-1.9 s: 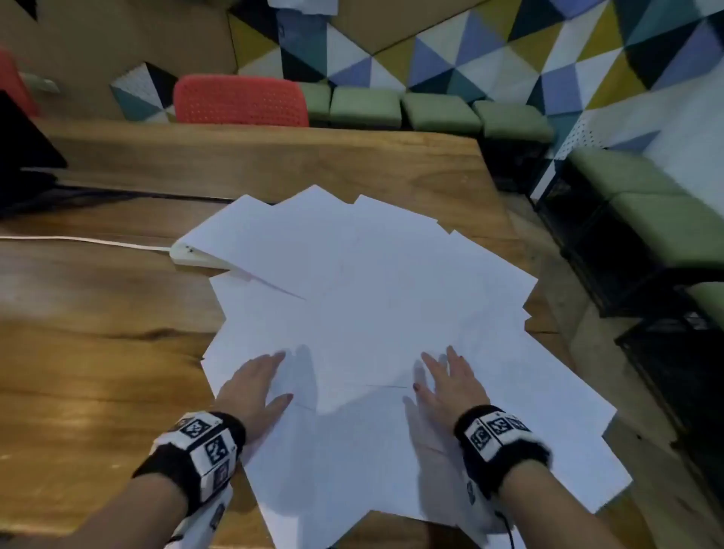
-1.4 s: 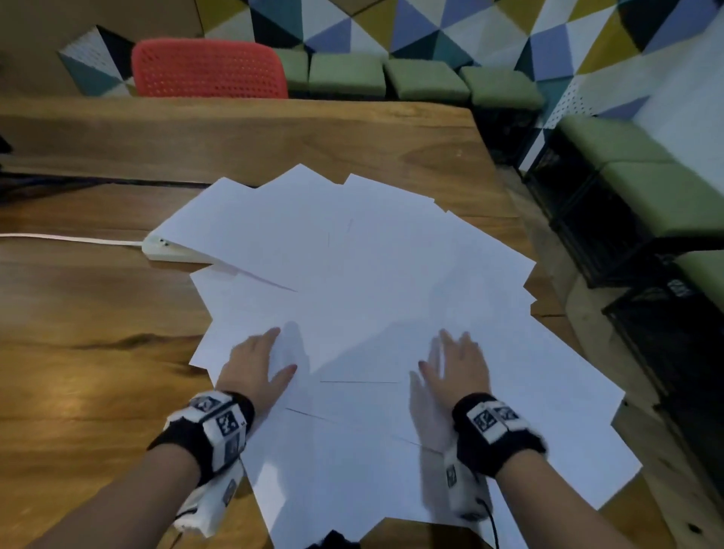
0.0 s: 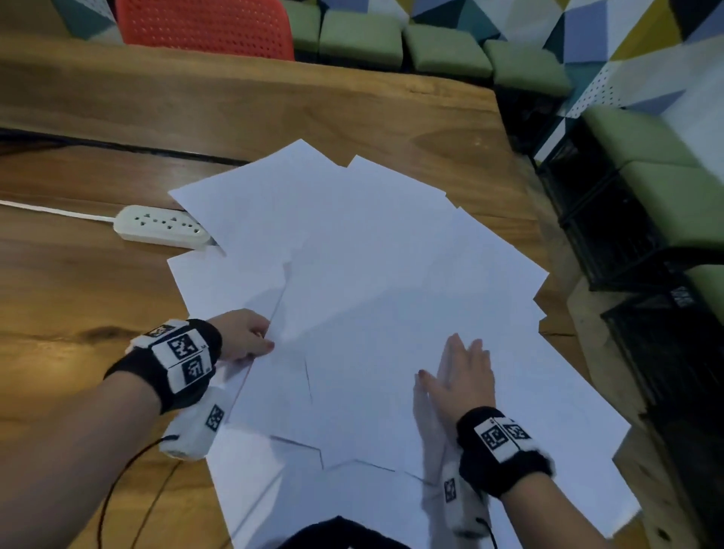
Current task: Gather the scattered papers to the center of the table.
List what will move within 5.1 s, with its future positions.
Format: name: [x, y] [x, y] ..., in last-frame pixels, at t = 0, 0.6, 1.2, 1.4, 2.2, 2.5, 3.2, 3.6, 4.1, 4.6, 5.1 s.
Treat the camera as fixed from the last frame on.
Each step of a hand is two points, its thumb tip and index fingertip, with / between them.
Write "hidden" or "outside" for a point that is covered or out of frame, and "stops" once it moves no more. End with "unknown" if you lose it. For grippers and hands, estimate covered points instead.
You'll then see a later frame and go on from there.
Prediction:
pile of white paper sheets: [368, 334] [376, 352] [384, 352] [388, 353] [379, 349] [368, 350] [360, 359] [352, 364] [360, 363] [392, 331] [386, 345]
left hand: [270, 343]/[254, 345] [281, 350]/[274, 335] [308, 364]/[285, 346] [305, 382]/[295, 352] [298, 380]/[302, 344] [273, 377]/[277, 346] [287, 360]/[269, 334] [267, 401]/[243, 349] [262, 413]/[250, 349] [262, 401]/[249, 347] [313, 316]/[282, 287]
right hand: [422, 368]/[457, 331] [495, 372]/[536, 360] [514, 355]/[548, 351] [508, 355]/[528, 353] [474, 334]/[482, 324] [489, 368]/[479, 365] [440, 389]/[455, 370] [459, 394]/[452, 361] [465, 383]/[457, 363] [546, 359]/[532, 334] [510, 381]/[506, 361]

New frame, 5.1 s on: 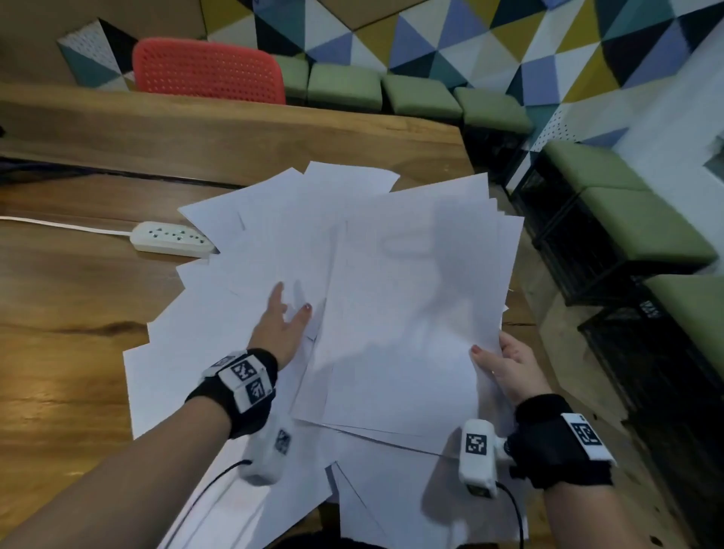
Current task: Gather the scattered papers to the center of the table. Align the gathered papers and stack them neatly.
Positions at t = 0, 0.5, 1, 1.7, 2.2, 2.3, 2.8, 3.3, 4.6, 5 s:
pile of white paper sheets: [368, 328] [373, 325] [392, 296] [342, 339] [346, 321] [345, 320] [331, 329] [327, 335] [335, 342] [340, 352]
left hand: [305, 304]/[278, 283] [321, 348]/[318, 324] [320, 355]/[320, 322] [272, 359]/[274, 354] [270, 323]/[279, 309] [287, 337]/[287, 327] [277, 345]/[271, 324] [262, 350]/[255, 327] [267, 340]/[271, 319] [245, 329]/[247, 329]
right hand: [472, 351]/[466, 334] [483, 338]/[475, 314] [512, 292]/[511, 272] [405, 374]/[401, 351] [399, 332]/[420, 329] [394, 335]/[409, 329] [385, 345]/[386, 346] [419, 289]/[411, 289] [390, 341]/[390, 339] [383, 361]/[395, 373]

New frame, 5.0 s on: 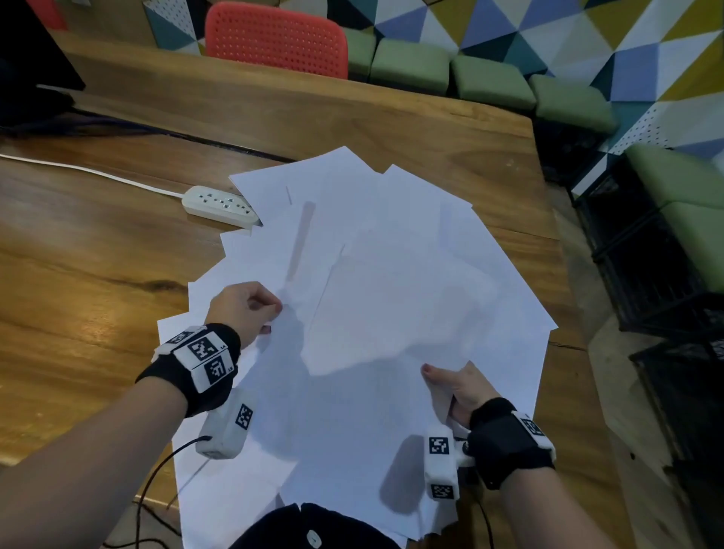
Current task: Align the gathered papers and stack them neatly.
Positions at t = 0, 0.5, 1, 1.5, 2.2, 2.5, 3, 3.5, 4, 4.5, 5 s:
pile of white paper sheets: [368, 345] [379, 346] [375, 342] [361, 340] [366, 348] [366, 346] [350, 344] [345, 329] [358, 332] [364, 324] [377, 315]
left hand: [276, 306]/[278, 307] [316, 282]/[322, 286] [326, 294]/[306, 284] [254, 323]/[220, 288] [256, 359]/[211, 318] [268, 347]/[234, 325] [254, 322]/[256, 309] [215, 235]/[225, 227] [322, 251]/[327, 240] [322, 286]/[306, 269] [269, 242]/[235, 235]
right hand: [411, 362]/[421, 375] [425, 367]/[427, 364] [437, 367]/[442, 363] [422, 368]/[443, 372] [411, 377]/[423, 386] [408, 380]/[421, 377] [417, 383]/[431, 380] [422, 387]/[427, 380] [415, 369]/[420, 368] [393, 359]/[411, 364] [410, 359]/[421, 362]

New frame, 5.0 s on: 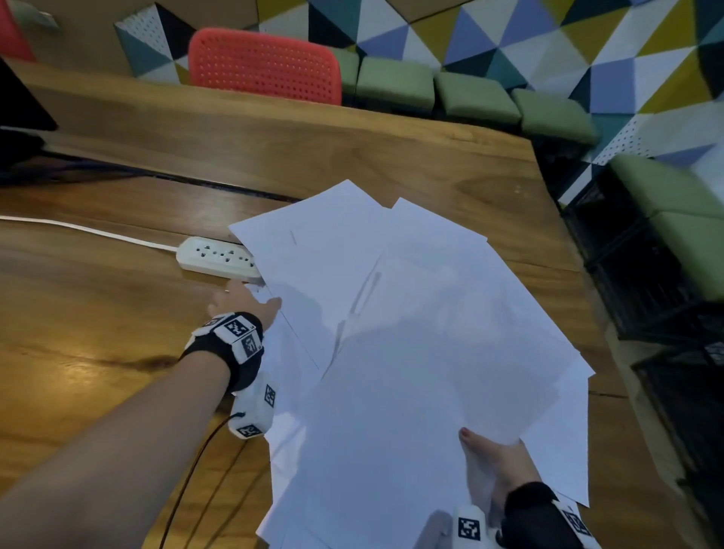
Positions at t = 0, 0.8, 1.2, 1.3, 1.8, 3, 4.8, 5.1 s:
pile of white paper sheets: [407, 379] [417, 370] [387, 387] [385, 398] [390, 404] [398, 396] [403, 387] [400, 396]
left hand: [279, 300]/[239, 291] [323, 299]/[312, 286] [268, 374]/[243, 381] [258, 404]/[218, 419] [234, 350]/[225, 326] [311, 337]/[280, 333] [323, 413]/[325, 385] [312, 422]/[320, 388]
right hand: [453, 434]/[458, 426] [447, 441]/[457, 436] [453, 449]/[463, 443] [451, 441]/[466, 446] [453, 459]/[460, 445] [458, 446]/[468, 452] [351, 506]/[341, 517] [468, 438]/[433, 440]

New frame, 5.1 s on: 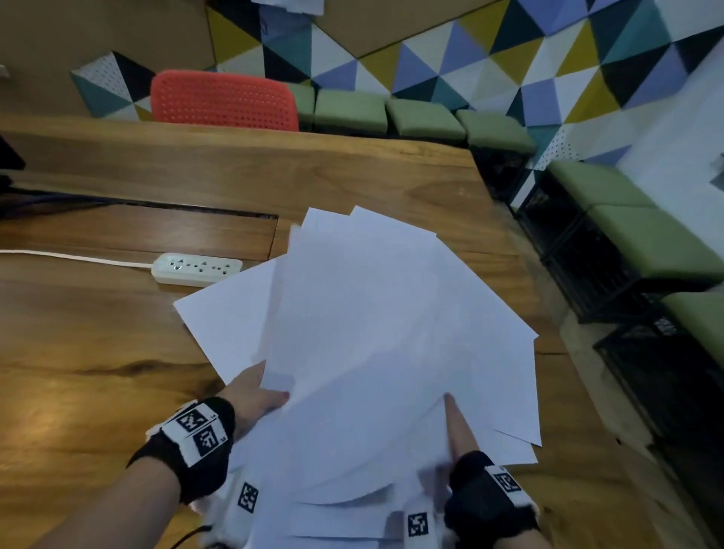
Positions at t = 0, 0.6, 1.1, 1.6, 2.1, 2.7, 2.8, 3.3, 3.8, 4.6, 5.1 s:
pile of white paper sheets: [368, 368] [363, 368] [355, 379] [356, 379] [340, 382] [340, 383] [341, 382] [353, 376] [343, 381] [336, 386] [332, 390]
left hand: [290, 401]/[296, 372] [296, 392]/[291, 377] [289, 411]/[295, 389] [307, 395]/[306, 367] [260, 374]/[266, 368] [254, 383]/[262, 372] [254, 383]/[261, 372] [280, 393]/[268, 372] [256, 384]/[261, 366] [257, 393]/[260, 378] [253, 395]/[254, 377]
right hand: [428, 392]/[402, 404] [453, 384]/[452, 383] [410, 373]/[450, 342] [403, 384]/[408, 367] [425, 368]/[429, 357] [444, 363]/[453, 353] [467, 344]/[485, 329] [460, 339]/[475, 348] [467, 374]/[462, 363] [437, 402]/[439, 400] [432, 405]/[430, 397]

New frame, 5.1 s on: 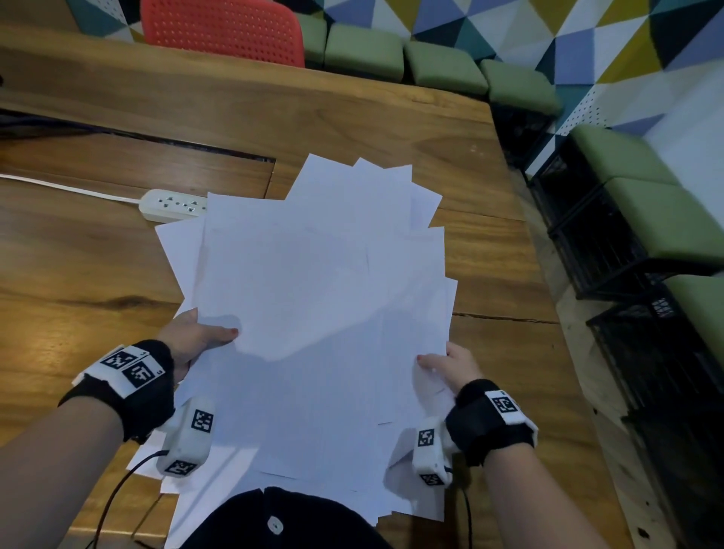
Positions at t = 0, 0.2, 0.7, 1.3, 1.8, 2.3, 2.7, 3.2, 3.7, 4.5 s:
pile of white paper sheets: [317, 340] [322, 341] [333, 332] [355, 303] [313, 329] [307, 318] [305, 318] [308, 323] [315, 333] [348, 331]
left hand: [237, 338]/[240, 321] [244, 343]/[244, 326] [237, 336]/[240, 326] [245, 339]/[243, 328] [272, 339]/[263, 328] [241, 332]/[239, 310] [243, 332]/[240, 310] [260, 335]/[257, 314] [257, 337]/[248, 318] [255, 340]/[255, 320]
right hand: [415, 361]/[415, 354] [424, 373]/[420, 358] [507, 350]/[499, 351] [502, 304]/[508, 289] [355, 380]/[360, 369] [427, 342]/[450, 345] [417, 349]/[452, 345] [401, 345]/[415, 345] [401, 347]/[406, 349] [506, 332]/[496, 331]

